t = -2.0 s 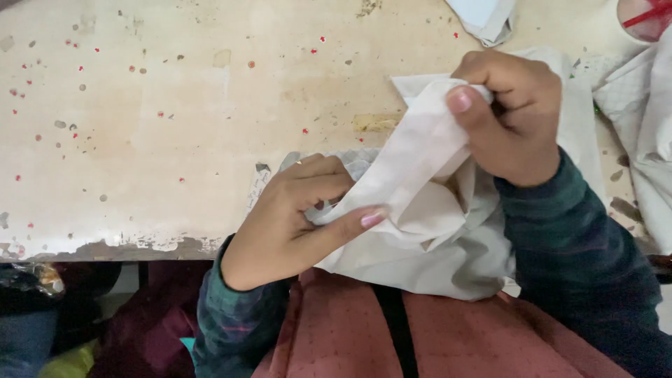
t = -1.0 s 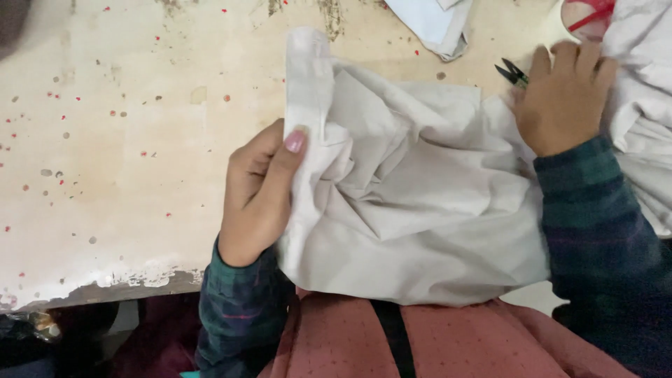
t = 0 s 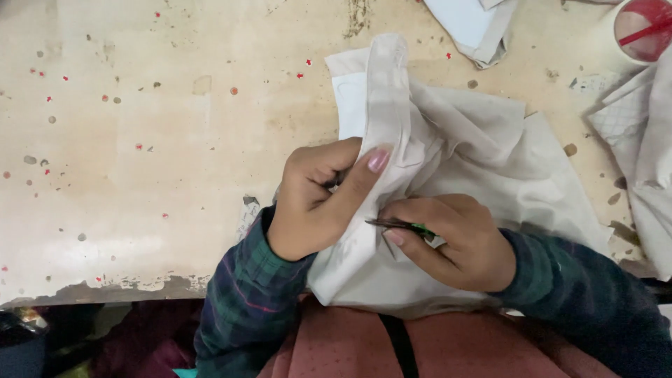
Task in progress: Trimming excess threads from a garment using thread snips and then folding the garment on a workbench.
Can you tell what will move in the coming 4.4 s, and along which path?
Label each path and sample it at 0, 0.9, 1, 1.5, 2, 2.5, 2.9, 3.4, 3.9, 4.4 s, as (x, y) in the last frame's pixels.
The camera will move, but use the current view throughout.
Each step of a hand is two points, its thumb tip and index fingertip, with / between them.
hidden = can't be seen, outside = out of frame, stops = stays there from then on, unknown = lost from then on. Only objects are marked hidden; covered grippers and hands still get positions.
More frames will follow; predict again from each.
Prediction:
green thread snips with black blades: (412, 228) (412, 224) (412, 224) (413, 225) (418, 215) (414, 218) (415, 219) (474, 200) (433, 226) (448, 209)
left hand: (381, 154)/(332, 192) (378, 159)/(332, 195) (378, 158)/(329, 193) (382, 158)/(339, 197) (378, 159)/(335, 195) (387, 165)/(343, 201) (389, 165)/(341, 198) (388, 166)/(345, 200) (407, 170)/(376, 211) (402, 170)/(353, 206)
right hand: (395, 234)/(389, 215) (400, 230)/(391, 210) (399, 229)/(391, 210) (399, 229)/(391, 213) (409, 221)/(392, 203) (404, 223)/(391, 205) (404, 223)/(392, 205) (458, 204)/(451, 186) (410, 215)/(406, 219) (443, 215)/(427, 196)

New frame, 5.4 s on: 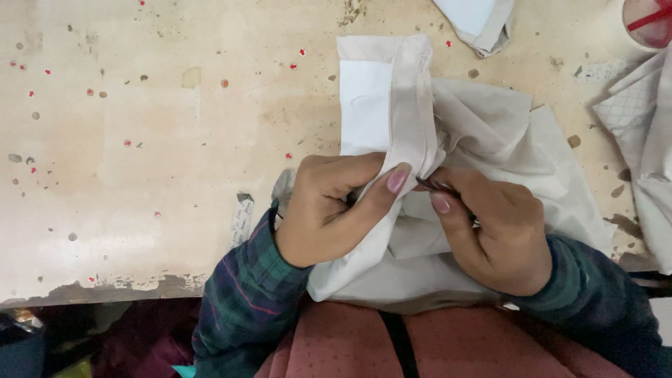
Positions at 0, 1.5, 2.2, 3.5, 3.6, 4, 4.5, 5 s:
green thread snips with black blades: (449, 191) (450, 188) (449, 189) (446, 193) (446, 193) (447, 195) (433, 205) (446, 191)
right hand: (442, 199)/(431, 177) (447, 193)/(438, 184) (443, 193)/(437, 186) (442, 198)/(433, 186) (441, 197)/(434, 187) (440, 197)/(436, 192) (431, 192)/(431, 185) (448, 195)/(434, 178)

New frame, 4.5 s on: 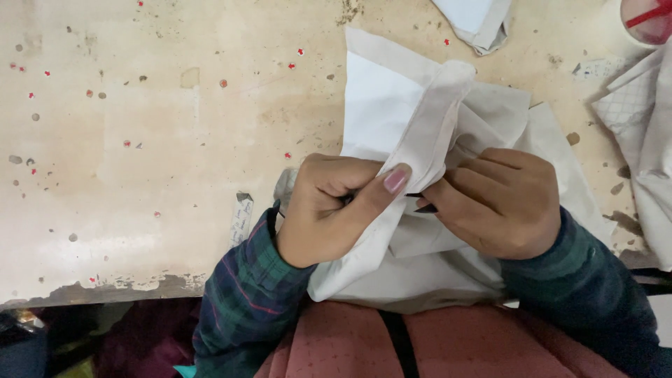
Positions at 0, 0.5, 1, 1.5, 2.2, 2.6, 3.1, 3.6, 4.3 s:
green thread snips with black blades: (430, 204) (443, 189) (442, 190) (444, 187) (444, 185) (426, 216) (434, 201) stops
left hand: (400, 171)/(342, 210) (396, 163)/(342, 205) (395, 166)/(340, 209) (397, 169)/(342, 208) (398, 171)/(346, 210) (398, 155)/(348, 200) (395, 166)/(347, 208) (397, 166)/(345, 209) (402, 163)/(351, 203)
right hand: (428, 190)/(429, 183) (446, 194)/(432, 176) (436, 193)/(426, 179) (440, 188)/(430, 177) (440, 186)/(433, 179) (429, 221)/(407, 200) (429, 206)/(421, 191) stops

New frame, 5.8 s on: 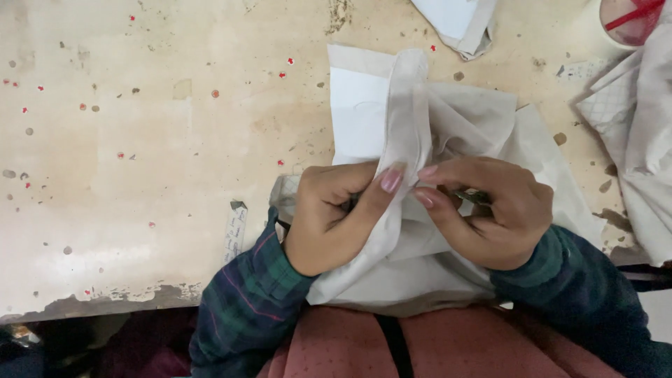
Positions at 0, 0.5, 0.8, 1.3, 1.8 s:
light beige garment: (428, 160) (419, 169) (415, 182) (421, 208) (414, 200)
green thread snips with black blades: (472, 196) (441, 191) (444, 178) (490, 155) (443, 182)
right hand: (423, 186)/(433, 174) (434, 168)/(432, 174) (448, 164)/(440, 163) (441, 151)/(446, 136) (429, 168)/(430, 164)

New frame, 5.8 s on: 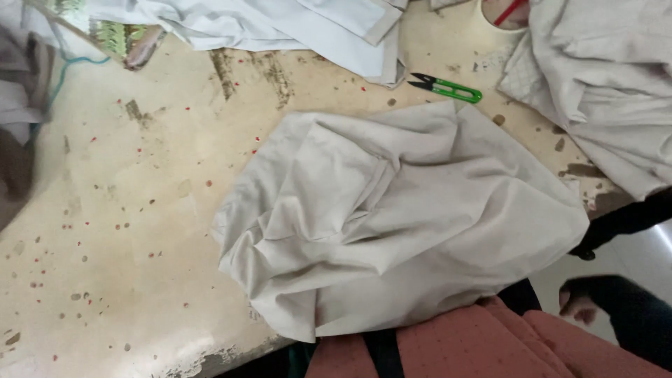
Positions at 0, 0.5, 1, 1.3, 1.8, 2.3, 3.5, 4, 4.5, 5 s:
light beige garment: (388, 215) (388, 215) (388, 215) (388, 215) (390, 215) (409, 203) (424, 188) (424, 188) (424, 185) (420, 179)
green thread snips with black blades: (446, 88) (446, 88) (442, 86) (457, 88) (394, 126) (420, 94) (396, 221) (394, 222) (389, 224) (377, 238)
right hand: (575, 287)/(573, 277) (524, 156)/(511, 130) (443, 92)/(439, 72) (454, 99)/(444, 76) (380, 169)/(340, 126) (384, 104)/(391, 104) (376, 220)/(367, 203) (374, 219)/(361, 204) (371, 216)/(359, 204) (354, 210)/(366, 209)

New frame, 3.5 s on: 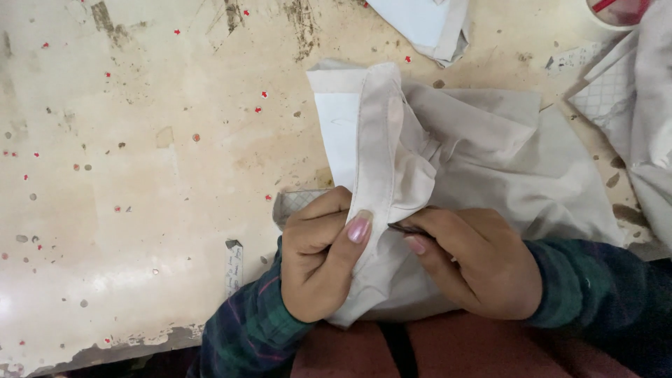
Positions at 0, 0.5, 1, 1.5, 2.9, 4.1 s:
green thread snips with black blades: (420, 232) (418, 234) (412, 234) (399, 251) (420, 226) (419, 224)
right hand: (414, 247)/(405, 221) (413, 246)/(400, 223) (410, 242)/(398, 224) (396, 237)/(411, 238) (420, 233)/(409, 218) (421, 233)/(410, 218)

